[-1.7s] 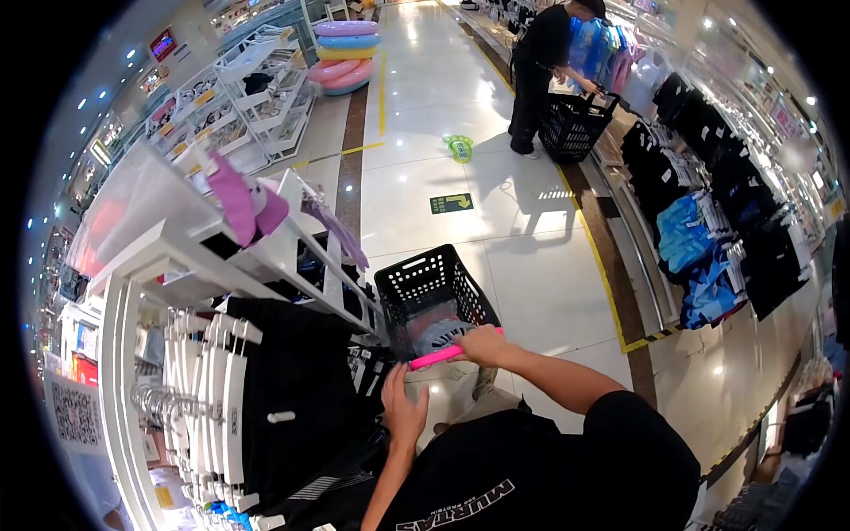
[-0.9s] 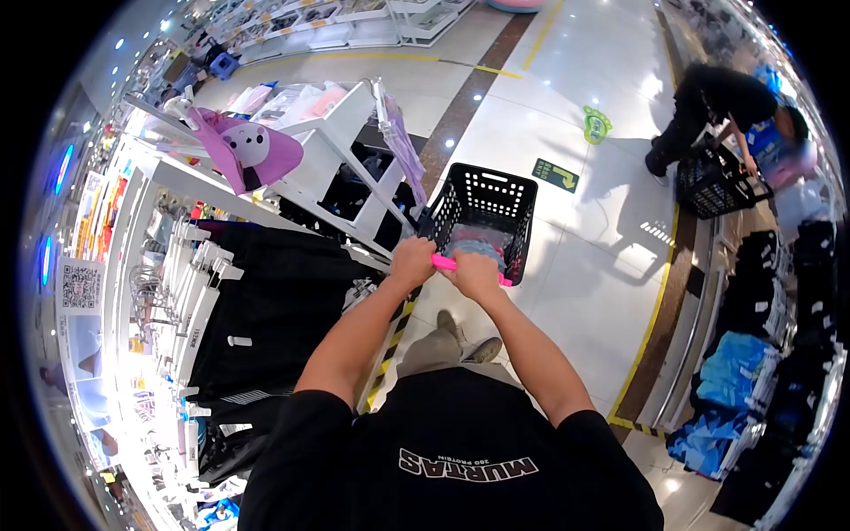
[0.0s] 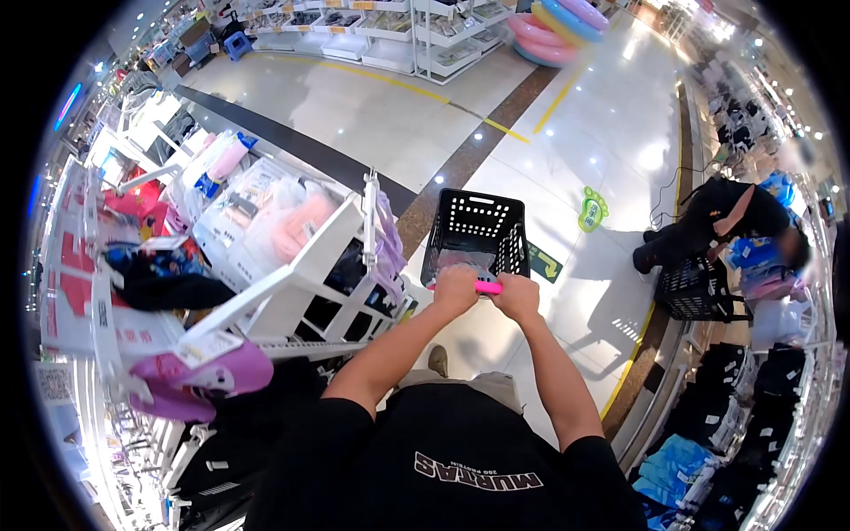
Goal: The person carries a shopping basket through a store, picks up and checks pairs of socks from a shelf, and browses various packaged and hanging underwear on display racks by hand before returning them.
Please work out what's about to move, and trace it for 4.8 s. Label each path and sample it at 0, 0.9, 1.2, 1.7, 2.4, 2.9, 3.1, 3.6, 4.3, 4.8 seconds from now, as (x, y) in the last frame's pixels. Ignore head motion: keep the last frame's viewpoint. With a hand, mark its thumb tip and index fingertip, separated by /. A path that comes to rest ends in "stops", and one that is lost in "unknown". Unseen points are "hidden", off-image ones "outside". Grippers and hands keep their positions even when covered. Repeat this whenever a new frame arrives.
black shopping basket with pink handle: (478, 239) (481, 127) (455, 110) (403, 91) (353, 63) (324, 60) (312, 63) (271, 80) (231, 100) (206, 124)
left hand: (475, 289)/(471, 283) (486, 172)/(479, 171) (474, 145)/(467, 145) (441, 111)/(435, 115) (382, 86)/(375, 90) (351, 82)/(346, 86) (341, 82)/(337, 86) (304, 82)/(302, 87) (260, 103)/(258, 107) (235, 127)/(234, 131)
right hand: (488, 290)/(500, 288) (497, 165)/(501, 160) (483, 138)/(487, 134) (441, 105)/(447, 99) (383, 79)/(385, 77) (350, 76)/(348, 76) (342, 74)/(340, 74) (305, 78)/(304, 79) (258, 97)/(254, 98) (228, 115)/(224, 117)

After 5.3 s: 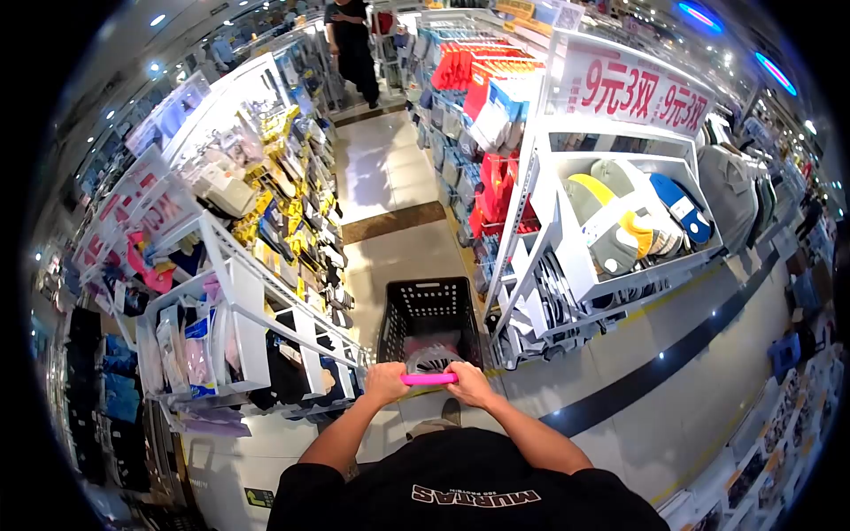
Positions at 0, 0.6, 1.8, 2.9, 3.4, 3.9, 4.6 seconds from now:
black shopping basket with pink handle: (430, 325) (453, 298) (473, 277) stops
sock pack with grey-green top pair: (600, 226) (600, 226) (633, 201) (632, 182) (633, 182) (638, 179) (639, 178)
left hand: (409, 378)/(401, 377) (419, 349)/(414, 343) (558, 239)/(556, 235) (615, 209)/(617, 190) (618, 209)/(619, 190) (642, 209)/(625, 183) (637, 202)/(625, 181)
right hand: (446, 385)/(447, 374) (563, 307)/(560, 287) (652, 233)/(662, 225) (633, 228)/(644, 203) (642, 223)/(647, 204) (649, 223)/(648, 211) (637, 225)/(646, 209)

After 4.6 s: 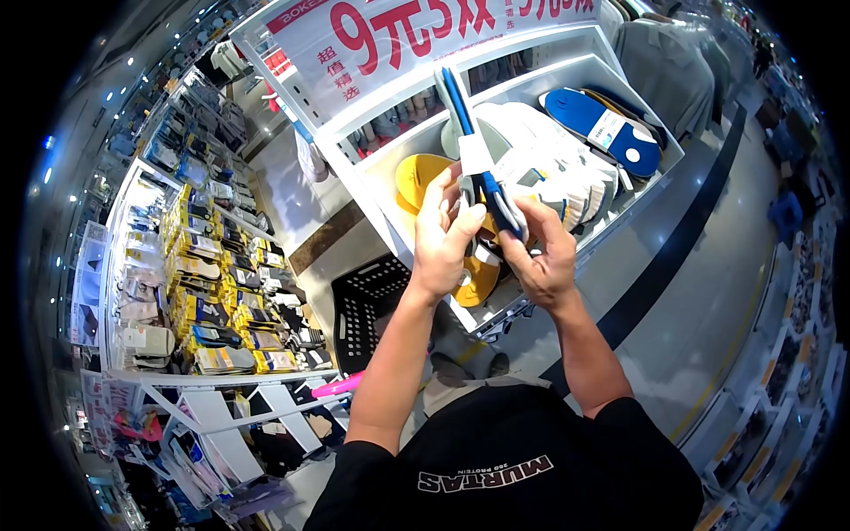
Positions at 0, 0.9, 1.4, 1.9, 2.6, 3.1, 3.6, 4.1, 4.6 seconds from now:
sock pack with grey-green top pair: (474, 157) (499, 158) (469, 171) (436, 227) stops
sock pack with yellow top pair: (445, 223) (445, 223) (445, 223) (485, 214) (468, 206) (501, 156) (496, 161) (486, 161) (481, 159)
left hand: (479, 207)/(463, 164) (452, 221)/(474, 173) (471, 223)/(485, 223) (500, 228)/(496, 222) (495, 224)/(491, 225) (497, 211)/(486, 207) (479, 211)/(477, 199) (492, 228)/(482, 220) (483, 220)/(478, 224)
right hand: (501, 234)/(511, 200) (472, 270)/(515, 181) (497, 248)/(509, 183) (523, 233)/(531, 202) (501, 232)/(516, 201) (548, 216)/(586, 186) (485, 253)/(506, 210) (492, 260)/(514, 217) (520, 233)/(533, 210)

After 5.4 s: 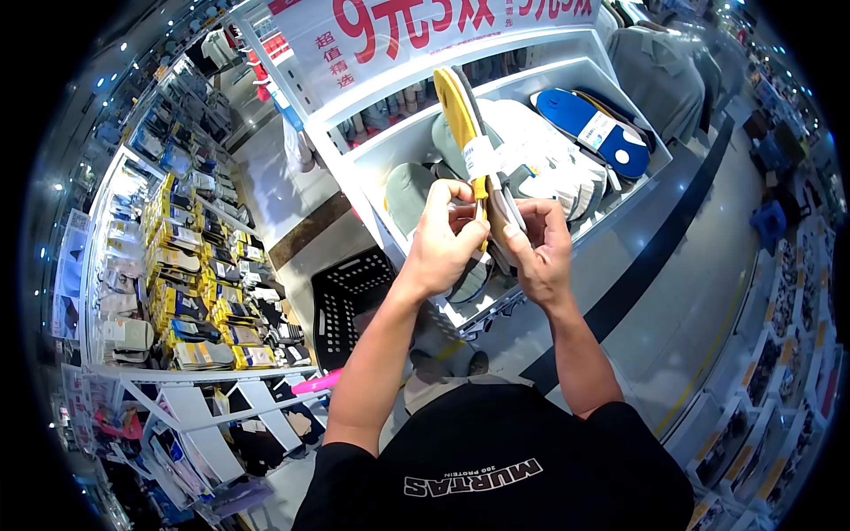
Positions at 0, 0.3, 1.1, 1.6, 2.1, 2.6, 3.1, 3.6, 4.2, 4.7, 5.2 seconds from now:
sock pack with yellow top pair: (479, 157) (485, 156) (476, 152) (532, 162) (517, 153) (505, 153) (491, 150) (497, 151) (500, 151) (485, 159) (476, 183)
left hand: (484, 223)/(471, 200) (490, 224)/(470, 197) (482, 223)/(463, 183) (498, 217)/(488, 186) (501, 225)/(489, 189) (493, 228)/(479, 191) (489, 223)/(472, 189) (491, 237)/(475, 191) (504, 242)/(483, 192) (511, 240)/(502, 212) (502, 239)/(488, 247)
right hand: (506, 227)/(516, 209) (491, 239)/(510, 215) (489, 244)/(500, 217) (480, 248)/(506, 209) (486, 246)/(518, 204) (496, 241)/(516, 209) (491, 247)/(501, 223) (496, 241)/(507, 226) (509, 233)/(518, 192) (544, 200)/(533, 176) (562, 203)/(559, 190)

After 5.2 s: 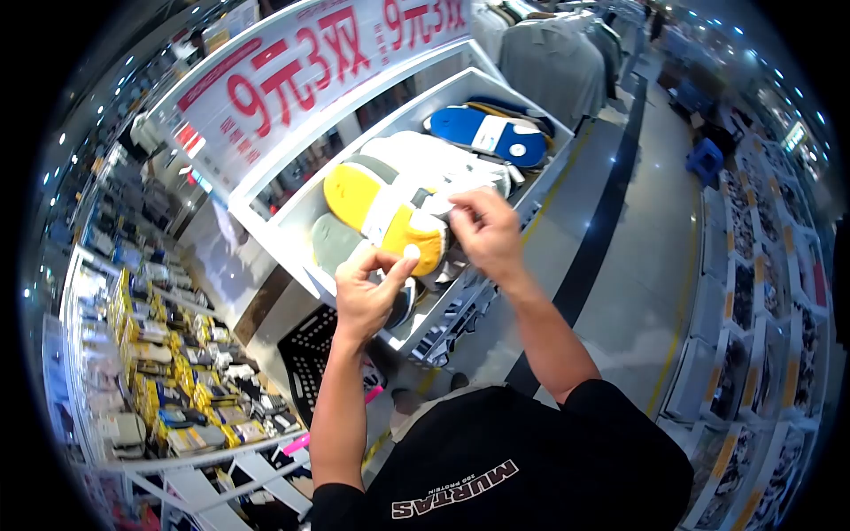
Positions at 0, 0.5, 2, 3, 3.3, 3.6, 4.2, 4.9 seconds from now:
sock pack with white, grey and blue pairs: hidden (439, 175) (408, 149) (332, 207) (330, 209) (333, 208) (342, 205) (351, 201)
left hand: (409, 259)/(401, 270) (459, 530)/(474, 516) (390, 210)/(375, 190) (367, 241)/(327, 208) (361, 245)/(317, 212) (374, 244)/(322, 209) (370, 249)/(324, 207) (379, 251)/(334, 202)
right hand: (457, 211)/(452, 200) (471, 206)/(474, 191) (453, 192)/(463, 166) (386, 269)/(387, 239) (390, 268)/(390, 241) (392, 264)/(391, 231) (394, 258)/(402, 230) (389, 266)/(388, 216)

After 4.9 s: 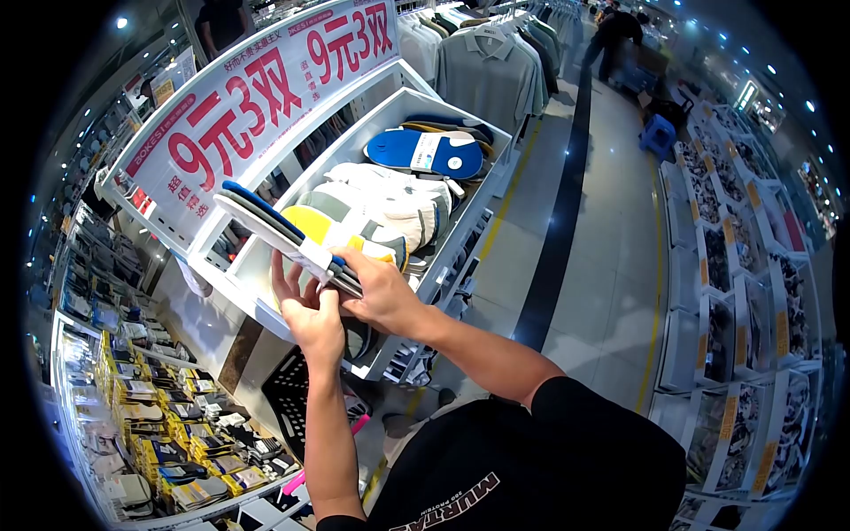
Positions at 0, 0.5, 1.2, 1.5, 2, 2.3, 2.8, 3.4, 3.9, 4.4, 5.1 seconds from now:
left hand: (327, 287)/(279, 247) (328, 285)/(278, 247) (319, 281)/(276, 249) (323, 279)/(278, 250) (319, 283)/(274, 253) (314, 278)/(278, 251) (319, 276)/(280, 248) (318, 286)/(276, 255) (310, 285)/(277, 252) (320, 277)/(286, 250) (313, 282)/(275, 250)

